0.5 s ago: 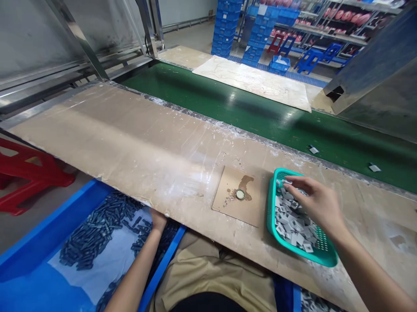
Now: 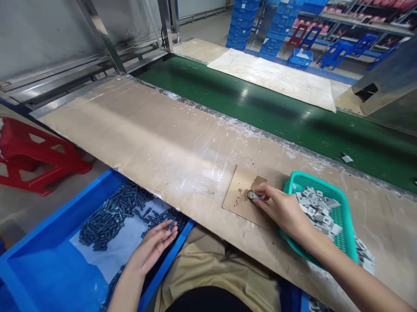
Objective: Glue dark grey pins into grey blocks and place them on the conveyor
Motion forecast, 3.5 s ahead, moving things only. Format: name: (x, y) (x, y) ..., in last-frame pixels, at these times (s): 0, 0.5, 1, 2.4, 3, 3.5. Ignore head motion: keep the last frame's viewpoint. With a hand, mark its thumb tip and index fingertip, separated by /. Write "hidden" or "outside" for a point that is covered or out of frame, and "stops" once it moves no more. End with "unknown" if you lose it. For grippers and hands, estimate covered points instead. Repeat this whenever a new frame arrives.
grey block: (253, 196) (263, 217) (263, 228) (351, 152) stops
dark grey pin: (171, 226) (229, 214) (254, 221) (348, 149) stops
grey block: hidden hidden hidden (313, 187) (277, 188) (254, 196)
dark grey pin: hidden hidden hidden hidden (163, 221) (209, 227)
left hand: (172, 232)/(170, 222) (236, 231)/(225, 213) (263, 232)/(253, 226) (179, 194)/(176, 190) (165, 222)/(163, 213) (210, 229)/(207, 223)
right hand: (257, 198)/(255, 195) (266, 221)/(273, 213) (262, 234)/(269, 222) (303, 187)/(298, 182) (274, 191)/(272, 188) (258, 197)/(255, 195)

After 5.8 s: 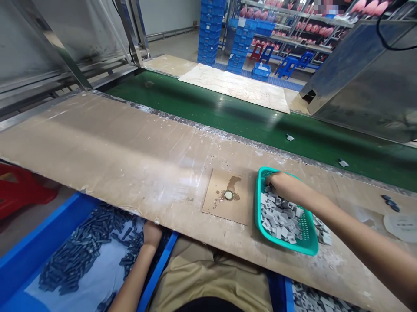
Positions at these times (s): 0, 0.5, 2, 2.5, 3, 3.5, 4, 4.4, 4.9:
grey block: hidden (257, 182) (206, 231) (283, 152) stops
dark grey pin: hidden (138, 230) (210, 227) (280, 153) stops
grey block: hidden hidden hidden hidden (274, 193) (243, 190) (222, 198) (221, 224) (223, 199)
dark grey pin: hidden hidden hidden hidden hidden hidden (138, 251) (210, 215) (218, 197)
left hand: (164, 207)/(160, 203) (138, 225)/(139, 221) (227, 223)/(225, 234) (119, 227)/(113, 220) (156, 223)/(154, 226) (150, 222)/(149, 220) (164, 252)/(154, 248) (226, 221)/(216, 210) (234, 218)/(224, 200)
right hand: (275, 186)/(269, 190) (261, 183)/(256, 180) (227, 233)/(226, 230) (286, 142)/(282, 146) (272, 193)/(274, 198) (246, 190)/(238, 181) (230, 198)/(229, 195) (231, 228)/(236, 217) (230, 191)/(233, 188)

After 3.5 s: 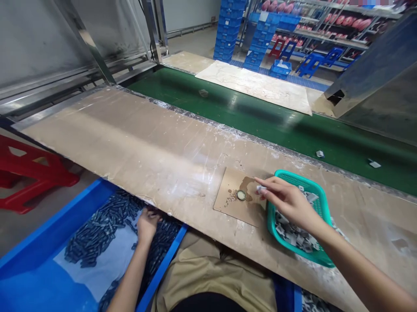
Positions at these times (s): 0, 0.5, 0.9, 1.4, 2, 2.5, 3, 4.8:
grey block: (261, 189) (238, 195) (241, 220) (241, 196) (322, 155) stops
dark grey pin: hidden (159, 235) (227, 210) (234, 193) (318, 154) stops
grey block: hidden hidden hidden hidden hidden (289, 187) (241, 197) (324, 155)
dark grey pin: hidden hidden hidden hidden hidden hidden (168, 238) (321, 156)
left hand: (161, 212)/(160, 210) (176, 241)/(167, 236) (241, 219)/(230, 206) (248, 217)/(239, 198) (159, 206)/(158, 202) (164, 214)/(161, 218) (171, 237)/(169, 230) (169, 214)/(168, 213)
right hand: (261, 190)/(253, 181) (244, 197)/(242, 194) (246, 226)/(251, 216) (246, 190)/(248, 187) (290, 188)/(285, 183) (290, 190)/(281, 182) (245, 198)/(241, 195) (279, 190)/(276, 192)

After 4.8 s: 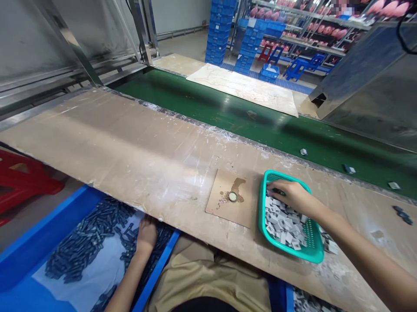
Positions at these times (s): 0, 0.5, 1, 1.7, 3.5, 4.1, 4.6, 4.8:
grey block: hidden (241, 192) (237, 201) (230, 233) (299, 155) stops
dark grey pin: hidden hidden (165, 240) (218, 226) (294, 152) stops
grey block: hidden hidden hidden hidden (281, 188) (240, 195) (226, 202) (215, 234)
dark grey pin: hidden hidden hidden hidden hidden hidden (159, 236) (193, 227)
right hand: (269, 191)/(266, 192) (245, 195)/(239, 191) (237, 204)/(238, 200) (228, 233)/(235, 233) (280, 191)/(282, 191) (243, 195)/(241, 192) (239, 201)/(236, 194) (239, 220)/(237, 213)

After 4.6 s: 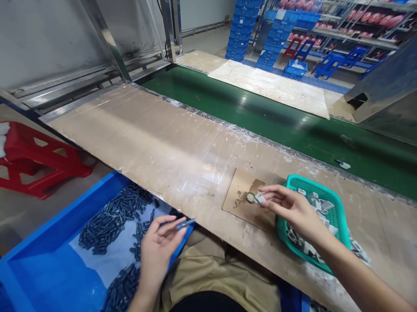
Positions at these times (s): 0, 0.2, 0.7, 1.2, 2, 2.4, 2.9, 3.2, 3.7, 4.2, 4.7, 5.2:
grey block: (260, 198) (264, 229) (259, 236) (253, 211) (246, 200) (325, 145) (360, 164) stops
dark grey pin: (184, 224) (236, 216) (252, 224) (248, 204) (242, 193) (325, 141) (356, 164) stops
grey block: hidden hidden hidden hidden hidden hidden hidden (315, 193) (259, 198) (250, 199) (254, 216) (253, 197)
dark grey pin: hidden hidden hidden hidden hidden hidden hidden (153, 215) (179, 233) (211, 229) (249, 214) (249, 195)
left hand: (183, 228)/(174, 221) (225, 228)/(229, 225) (247, 227)/(243, 219) (244, 222)/(252, 210) (254, 200)/(254, 197) (142, 192)/(140, 188) (165, 210)/(168, 208) (154, 214)/(154, 211) (181, 230)/(181, 225) (216, 226)/(216, 223) (255, 210)/(255, 212) (249, 198)/(246, 192)
right hand: (262, 201)/(257, 194) (265, 220)/(261, 212) (259, 229)/(261, 226) (258, 211)/(254, 206) (251, 209)/(249, 204) (322, 142)/(320, 146) (300, 194)/(297, 191) (311, 191)/(306, 190) (263, 200)/(255, 196) (257, 199)/(252, 193) (262, 223)/(275, 217) (259, 194)/(265, 191)

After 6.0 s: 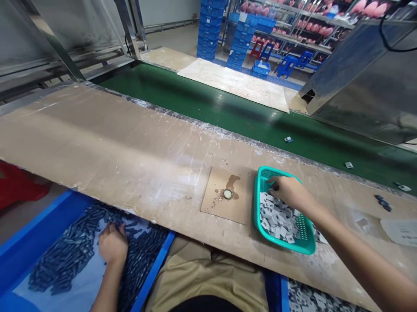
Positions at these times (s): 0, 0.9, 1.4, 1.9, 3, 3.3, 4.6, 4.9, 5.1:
grey block: hidden (226, 197) (230, 220) (223, 216) (290, 167) stops
dark grey pin: hidden (132, 252) (210, 220) (217, 214) (288, 163) stops
grey block: hidden hidden hidden hidden hidden hidden (232, 218) (228, 225) (236, 227)
dark grey pin: hidden hidden hidden hidden hidden hidden (203, 219) (213, 221) (210, 233)
left hand: (124, 223)/(118, 221) (153, 252)/(150, 245) (220, 221)/(223, 218) (226, 219)/(228, 210) (128, 221)/(119, 216) (130, 230)/(133, 228) (214, 223)/(198, 214) (226, 226)/(209, 217) (215, 227)/(207, 226)
right hand: (271, 190)/(266, 187) (233, 197)/(230, 195) (236, 223)/(234, 210) (229, 221)/(226, 209) (274, 179)/(274, 182) (272, 186)/(270, 189) (232, 221)/(234, 214) (228, 229)/(232, 222) (234, 229)/(238, 226)

